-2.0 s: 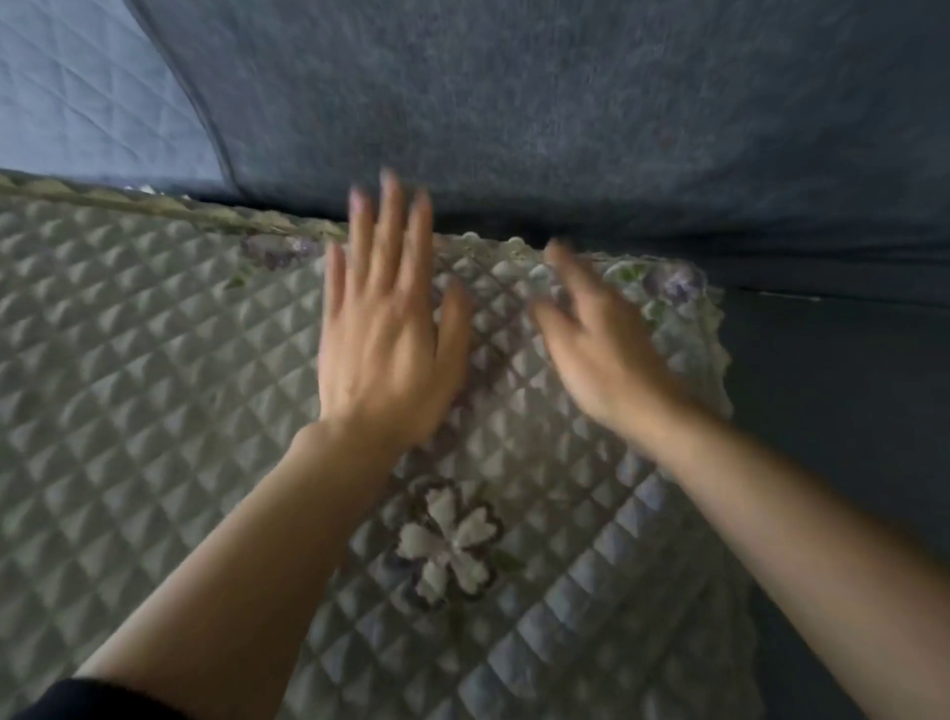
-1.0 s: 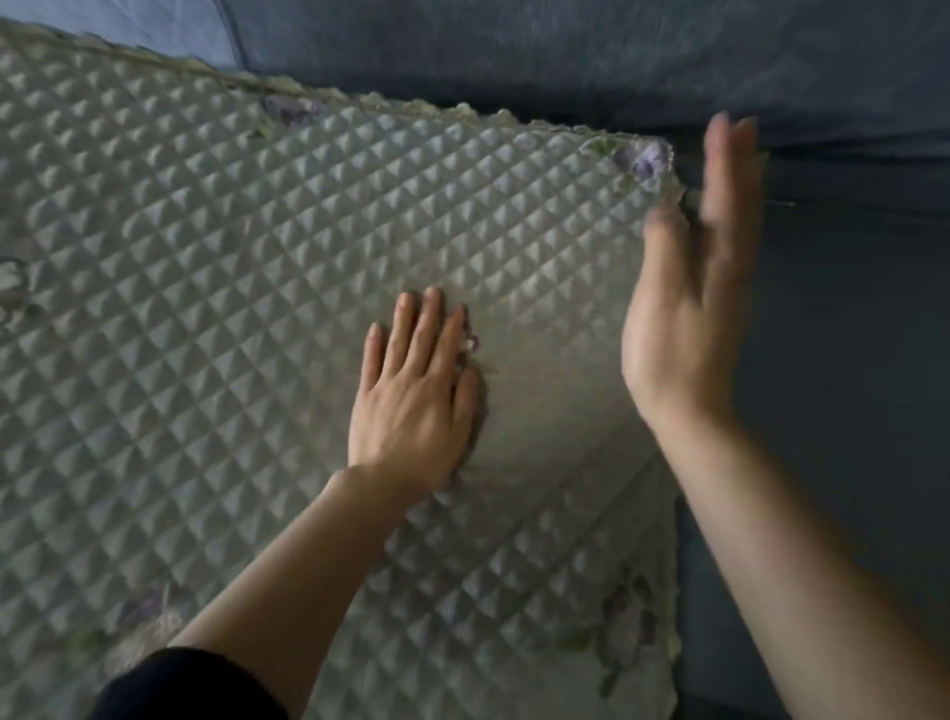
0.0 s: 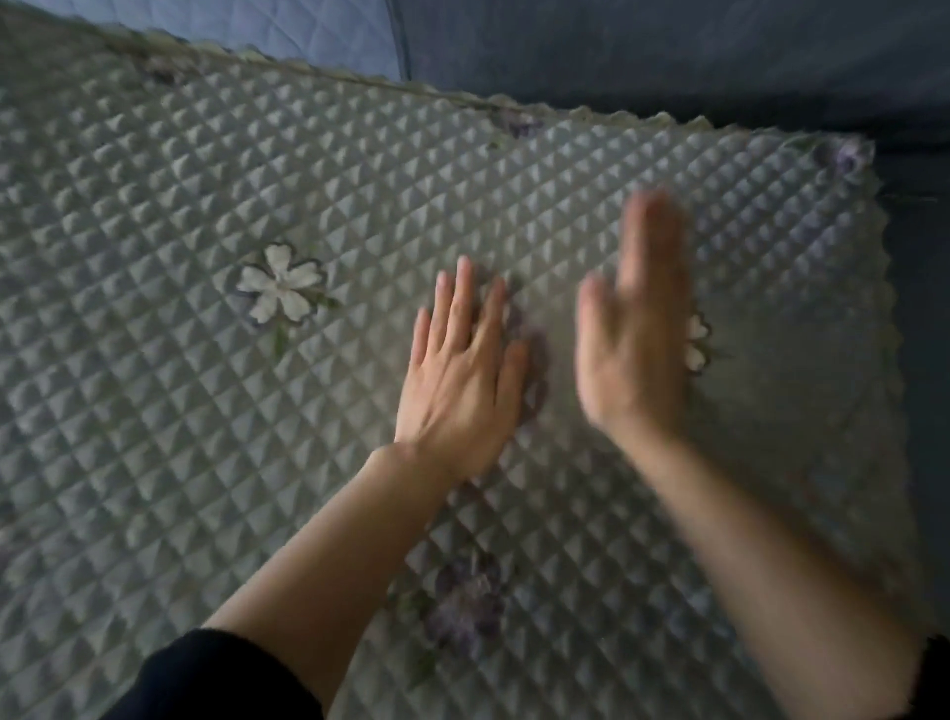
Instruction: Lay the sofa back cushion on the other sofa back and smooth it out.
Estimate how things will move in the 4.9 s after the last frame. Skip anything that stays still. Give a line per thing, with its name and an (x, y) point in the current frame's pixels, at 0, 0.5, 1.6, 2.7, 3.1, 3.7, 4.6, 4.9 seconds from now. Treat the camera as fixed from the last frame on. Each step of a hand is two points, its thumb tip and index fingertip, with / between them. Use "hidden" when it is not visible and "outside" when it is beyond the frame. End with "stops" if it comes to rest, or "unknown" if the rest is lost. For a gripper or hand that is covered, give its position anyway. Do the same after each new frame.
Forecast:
left hand: (521, 333)/(496, 263) (254, 236)/(226, 156) outside outside outside outside outside (13, 612)/outside
right hand: (594, 273)/(624, 216) (356, 329)/(395, 267) outside/(9, 176) outside outside outside outside outside

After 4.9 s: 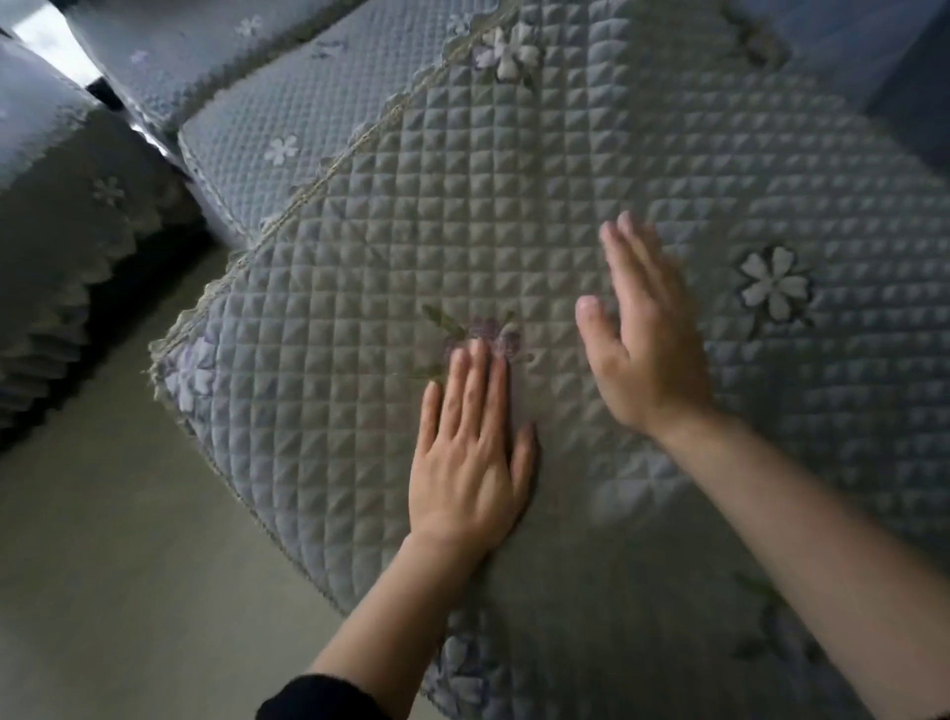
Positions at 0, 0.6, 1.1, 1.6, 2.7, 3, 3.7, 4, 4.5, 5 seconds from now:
left hand: (522, 405)/(489, 338) (557, 528)/(501, 455) (572, 619)/(508, 549) (716, 642)/(666, 563) outside outside outside outside outside outside/(374, 686)
right hand: (589, 281)/(608, 209) (751, 464)/(761, 346) (774, 604)/(799, 511) outside outside outside outside outside outside outside

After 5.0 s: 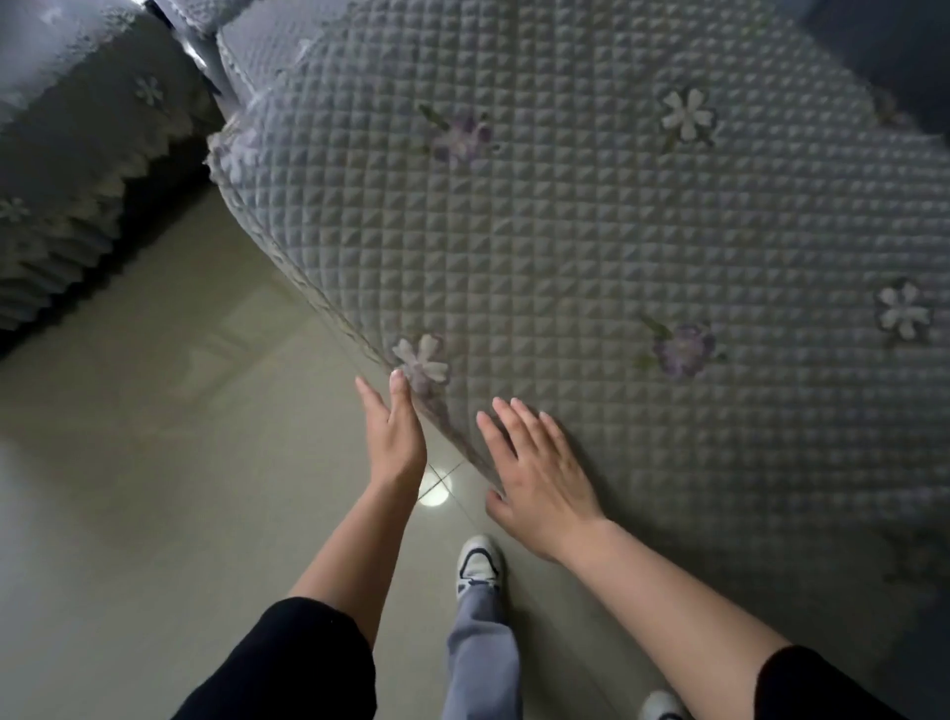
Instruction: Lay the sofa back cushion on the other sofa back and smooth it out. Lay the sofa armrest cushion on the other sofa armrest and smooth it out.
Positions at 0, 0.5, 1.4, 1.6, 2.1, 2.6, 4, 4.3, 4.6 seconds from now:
grey quilted sofa cushion with lace trim: (653, 252) (666, 263) (731, 204) (812, 183) (888, 120) outside outside outside outside
left hand: (400, 374)/(361, 376) (348, 298)/(353, 327) (413, 35)/(420, 129) outside unknown
right hand: (493, 510)/(492, 425) (403, 382)/(399, 321) (535, 193)/(530, 122) (689, 37)/outside unknown

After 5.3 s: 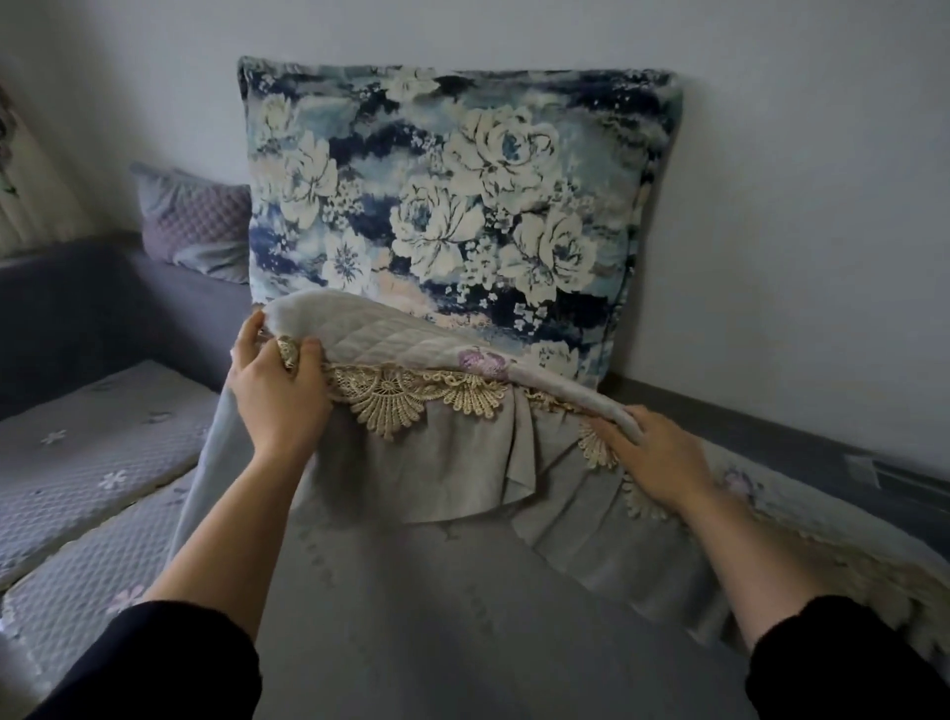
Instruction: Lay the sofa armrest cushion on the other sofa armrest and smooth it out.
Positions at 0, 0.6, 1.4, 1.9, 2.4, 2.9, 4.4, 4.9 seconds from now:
grey quilted sofa cushion with lace trim: (534, 594) (547, 603) outside outside outside (459, 680) outside outside
left hand: (308, 341)/(308, 355) (373, 329)/(368, 324) (210, 505)/(200, 508) (347, 551)/(317, 515) (370, 542)/(362, 547) (443, 496)/(425, 468) (352, 458)/(357, 437) (342, 517)/(332, 489)
right hand: (592, 416)/(609, 421) (615, 402)/(640, 434) (461, 503)/(453, 503) (478, 526)/(479, 526) (460, 575)/(488, 555) (527, 497)/(549, 465) (438, 470)/(461, 450) (408, 495)/(424, 470)

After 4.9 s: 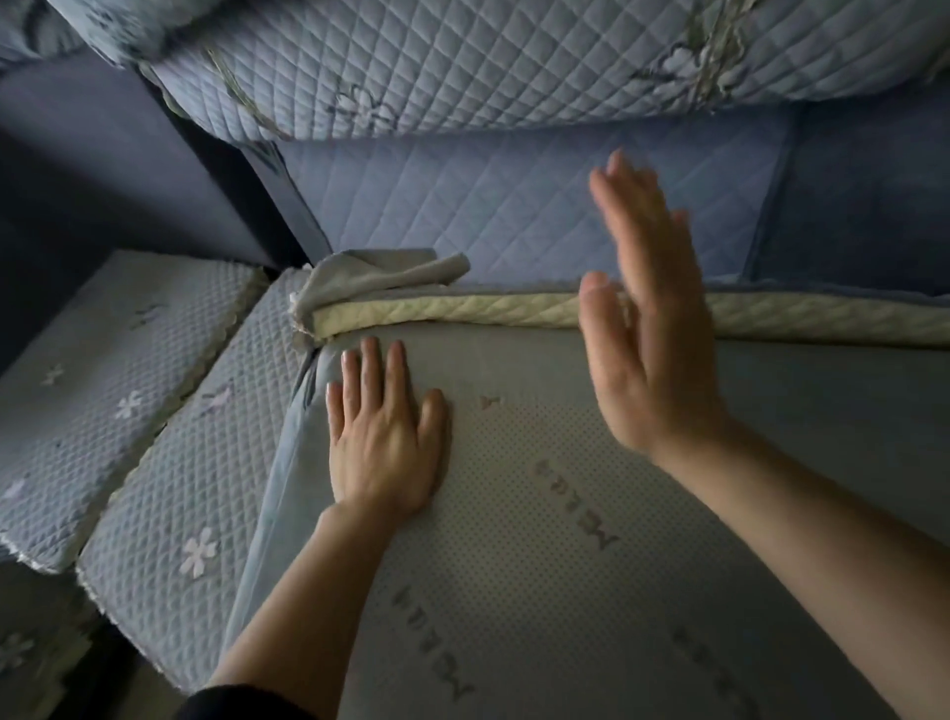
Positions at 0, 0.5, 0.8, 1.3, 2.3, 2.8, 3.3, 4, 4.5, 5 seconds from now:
left hand: (427, 387)/(385, 340) (579, 331)/(515, 265) (692, 422)/(631, 358) (817, 416)/(745, 354) outside/(880, 412) outside/(884, 411) outside outside outside outside
right hand: (577, 294)/(594, 215) (739, 395)/(742, 321) outside outside outside outside outside outside outside outside

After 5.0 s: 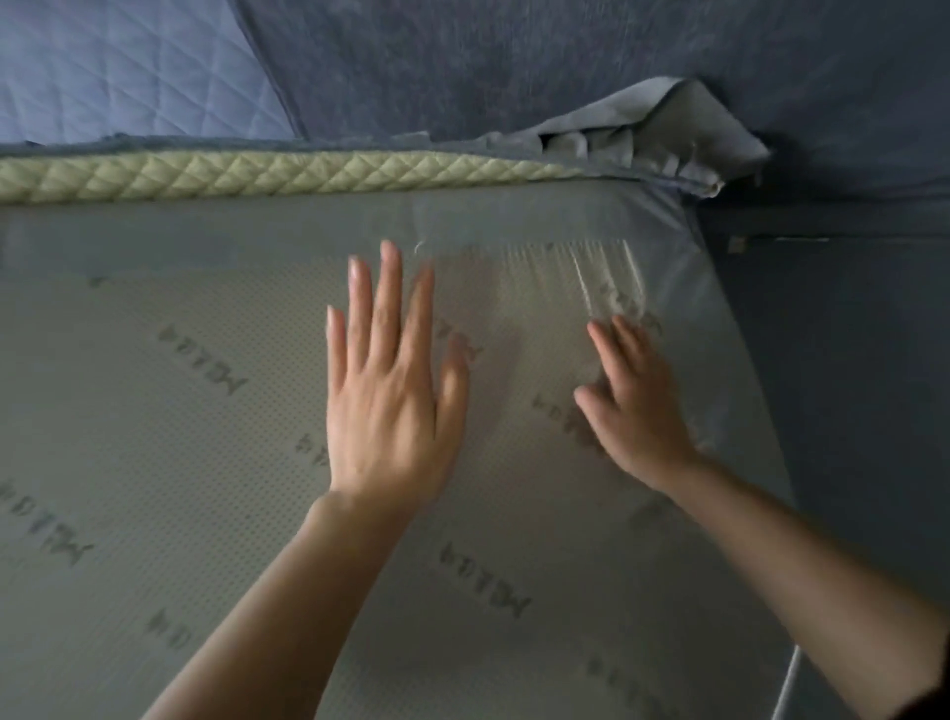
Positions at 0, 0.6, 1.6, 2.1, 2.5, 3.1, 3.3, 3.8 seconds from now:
left hand: (453, 348)/(419, 270) (280, 394)/(250, 325) outside outside outside outside outside outside
right hand: (578, 373)/(598, 317) (395, 186)/(444, 102) outside outside outside outside outside outside

